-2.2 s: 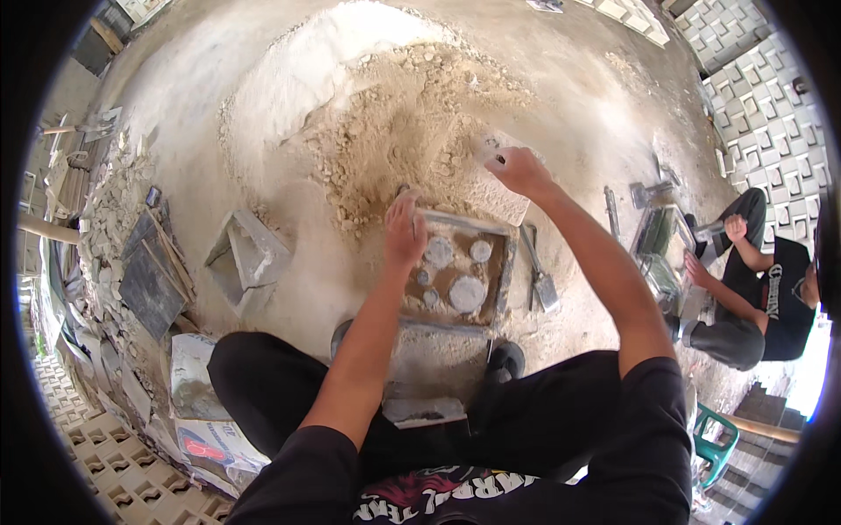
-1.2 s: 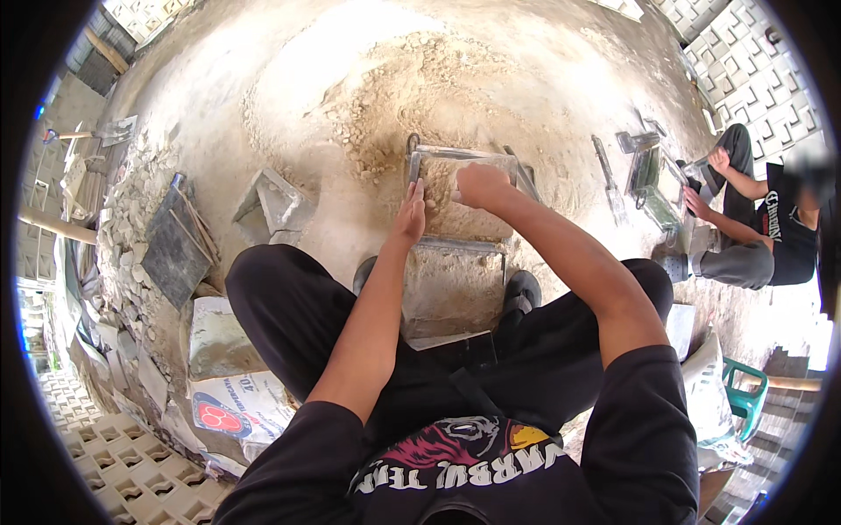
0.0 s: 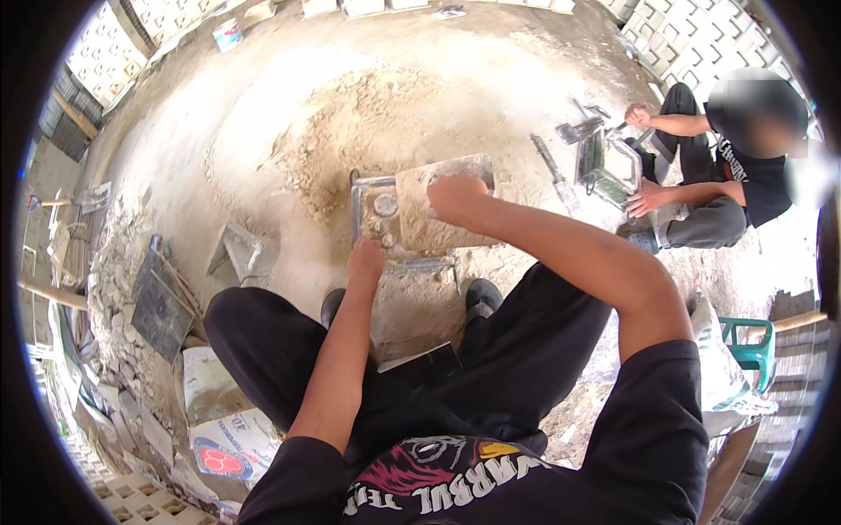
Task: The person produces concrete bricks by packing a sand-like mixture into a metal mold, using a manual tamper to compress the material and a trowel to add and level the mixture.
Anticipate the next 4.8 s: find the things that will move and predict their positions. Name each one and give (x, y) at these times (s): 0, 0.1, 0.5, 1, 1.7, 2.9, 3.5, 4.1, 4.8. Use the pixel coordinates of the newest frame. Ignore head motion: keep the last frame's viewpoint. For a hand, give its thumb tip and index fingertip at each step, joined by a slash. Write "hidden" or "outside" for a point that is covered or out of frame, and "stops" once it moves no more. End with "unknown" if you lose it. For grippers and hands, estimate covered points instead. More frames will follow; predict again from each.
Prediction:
flat rectangular trowel: (444, 203) (451, 205) (445, 217) (451, 201) (454, 201) (453, 193) (455, 151) (398, 145) (424, 165)
left hand: (378, 248)/(377, 250) (378, 247)/(376, 249) (379, 237)/(379, 236) (379, 246)/(379, 244) (402, 248)/(400, 245) (396, 228)/(396, 223) (380, 189)/(366, 179) (375, 188)/(366, 180) (353, 180)/(357, 180)
right hand: (435, 213)/(446, 204) (438, 215)/(448, 206) (432, 221)/(442, 208) (439, 200)/(446, 191) (440, 198)/(447, 190) (441, 186)/(455, 180) (439, 142)/(453, 139) (401, 137)/(413, 141) (419, 161)/(438, 176)

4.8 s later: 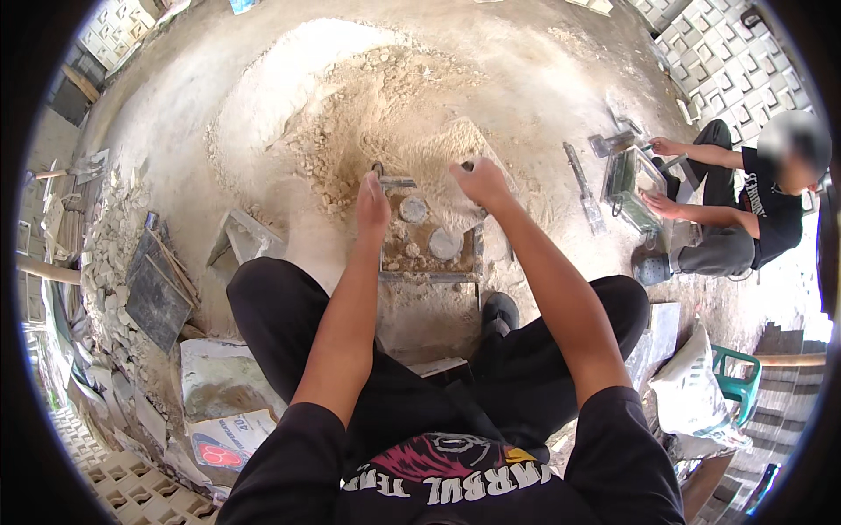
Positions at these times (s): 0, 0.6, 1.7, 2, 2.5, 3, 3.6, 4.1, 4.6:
flat rectangular trowel: (453, 171) (432, 237) (485, 146) (474, 130) (407, 122) (454, 125) (454, 218) (432, 223) (462, 184)
left hand: (371, 178)/(373, 175) (369, 180)/(383, 182) (388, 187)/(380, 181) (387, 189)/(373, 183) (389, 196)/(373, 190) (383, 190)/(371, 184) (383, 209)/(384, 215) (366, 219)/(377, 229) (403, 213)/(401, 213)
right hand: (449, 167)/(467, 184) (426, 194)/(424, 205) (478, 129)/(492, 153) (471, 132)/(490, 130) (404, 127)/(416, 131) (451, 135)/(464, 132) (459, 214)/(470, 204) (439, 213)/(446, 206) (465, 176)/(473, 173)

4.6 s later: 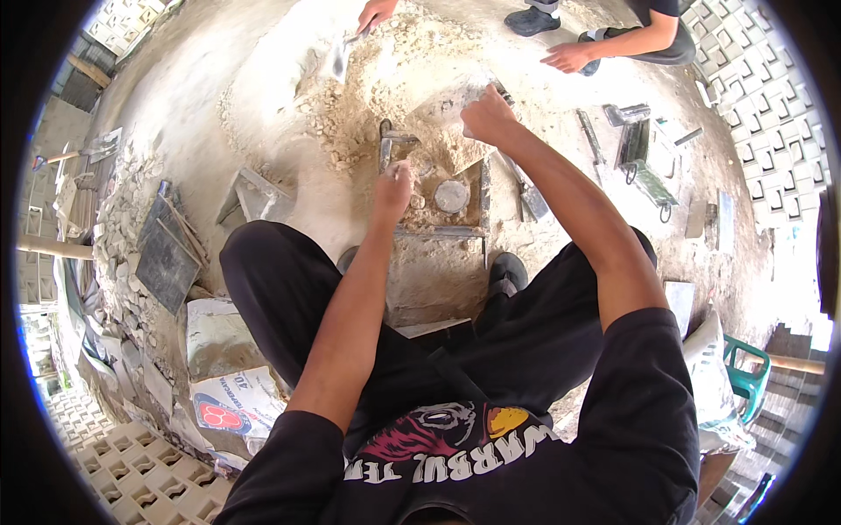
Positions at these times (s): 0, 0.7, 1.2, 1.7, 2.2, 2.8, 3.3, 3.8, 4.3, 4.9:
flat rectangular trowel: (460, 127) (473, 121) (531, 181) (527, 153) (511, 135) (463, 93) (454, 94) stops
metal tamper with flat head: (527, 189) (527, 189) (527, 189) (527, 189) (527, 189) (527, 189) (486, 161) (576, 188) hidden hidden
left hand: (404, 165)/(403, 166) (411, 176)/(391, 160) (430, 173)/(405, 151) (454, 179)/(436, 153) (474, 149)/(457, 124) (437, 121)/(427, 117) (452, 158)/(438, 143) (412, 194)/(393, 173) outside unknown
right hand: (468, 128)/(476, 125) (479, 128)/(484, 128) (527, 151)/(539, 156) (511, 153)/(523, 157) (498, 134)/(506, 137) (488, 127)/(489, 123) (493, 179)/(495, 173) (575, 195)/(576, 192) unknown

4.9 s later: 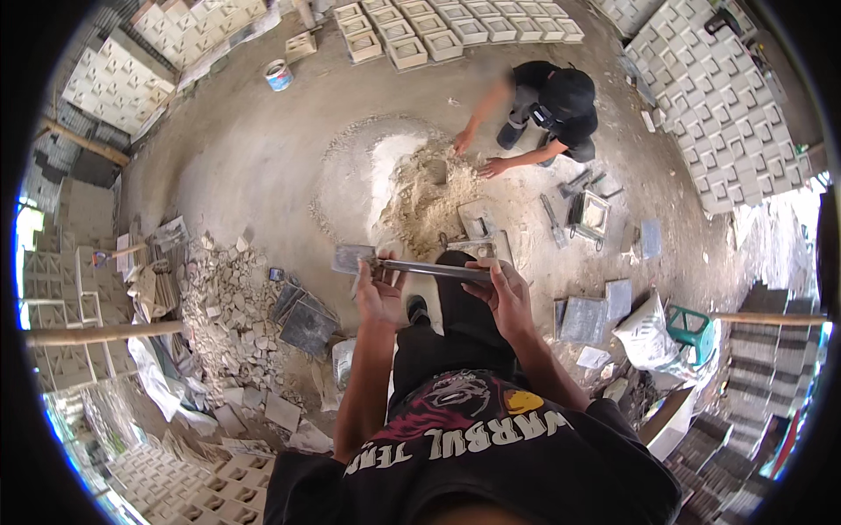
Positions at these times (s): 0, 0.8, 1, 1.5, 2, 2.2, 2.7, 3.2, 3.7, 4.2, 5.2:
metal tamper with flat head: (410, 266) (489, 249) (526, 259) (531, 298) (521, 329) (503, 328) (493, 313) (500, 291) (503, 272) (504, 261) (502, 262)
left hand: (361, 262)/(379, 256) (384, 216)/(384, 212) (347, 228)/(347, 227) (360, 202)/(362, 202) (418, 175)/(421, 179) (434, 211)/(435, 218) (405, 244)/(409, 249) (445, 254)/(446, 259) (474, 241)/(473, 242) (465, 240)/(461, 234) (484, 234)/(481, 227)
right hand: (495, 265)/(477, 265) (507, 284)/(515, 291) (533, 288)/(542, 287) (525, 313)/(517, 320) (510, 342)/(514, 335) (507, 332)/(505, 323) (490, 313)/(489, 309) (503, 281)/(504, 285) (517, 260)/(505, 270) (506, 250)/(499, 261) (510, 253)/(501, 261)

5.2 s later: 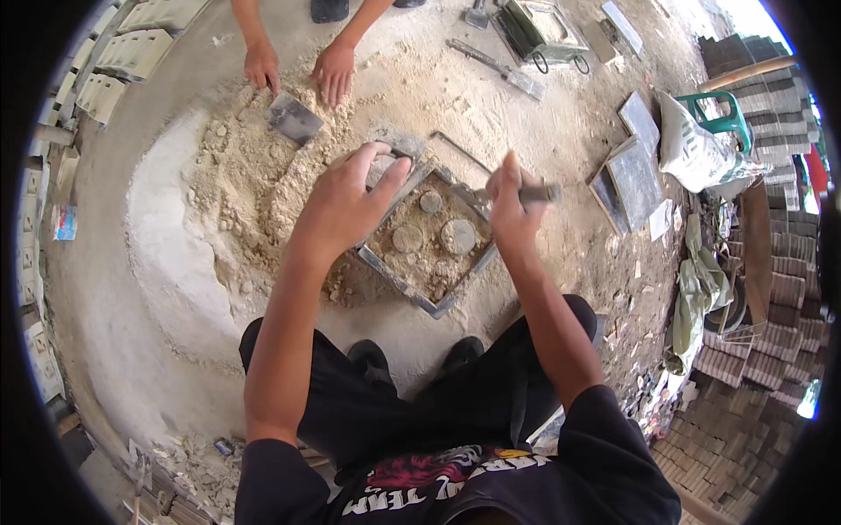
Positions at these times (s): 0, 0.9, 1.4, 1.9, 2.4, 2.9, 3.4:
metal tamper with flat head: (494, 194) (464, 179) (507, 219) (517, 233) (507, 224) (491, 210) (478, 187)
left hand: (405, 167)/(385, 155) (392, 212)/(361, 189) (424, 214)/(394, 186) (433, 215)/(406, 187) unknown
right hand: (507, 162)/(494, 196) (459, 142)/(463, 180) (504, 183)/(501, 213) (544, 197)/(530, 231) (539, 191)/(523, 227) (505, 168)/(495, 207) (489, 150)/(484, 187)

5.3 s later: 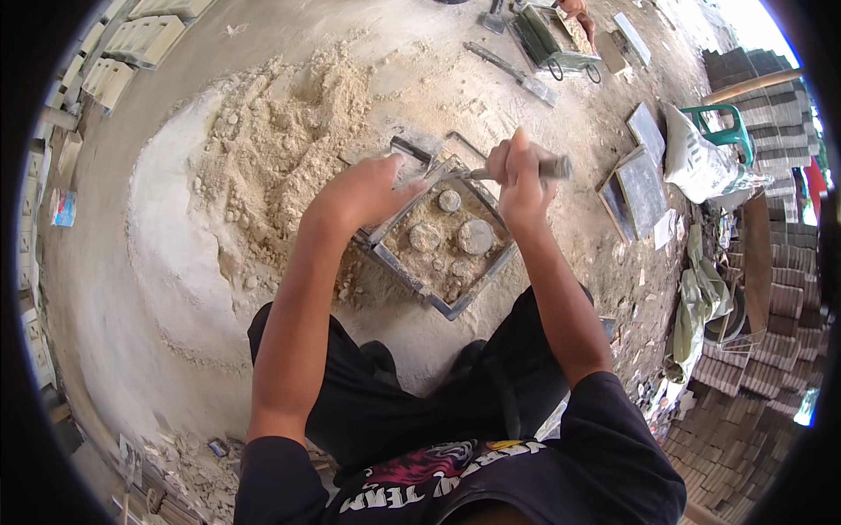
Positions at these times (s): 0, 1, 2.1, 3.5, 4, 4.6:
metal tamper with flat head: (491, 172) (477, 168) (482, 181) (443, 247) (430, 243) (446, 285)
left hand: (424, 187)/(393, 163) (418, 185)/(387, 162) (434, 187)/(400, 159) (431, 185)/(402, 163) (431, 181)/(399, 155) (368, 165)/(367, 151)
right hand: (514, 136)/(518, 182) (499, 127)/(501, 168) (521, 139)/(501, 170) (411, 226)/(429, 255) (427, 231)/(449, 254) (405, 292)/(453, 283)

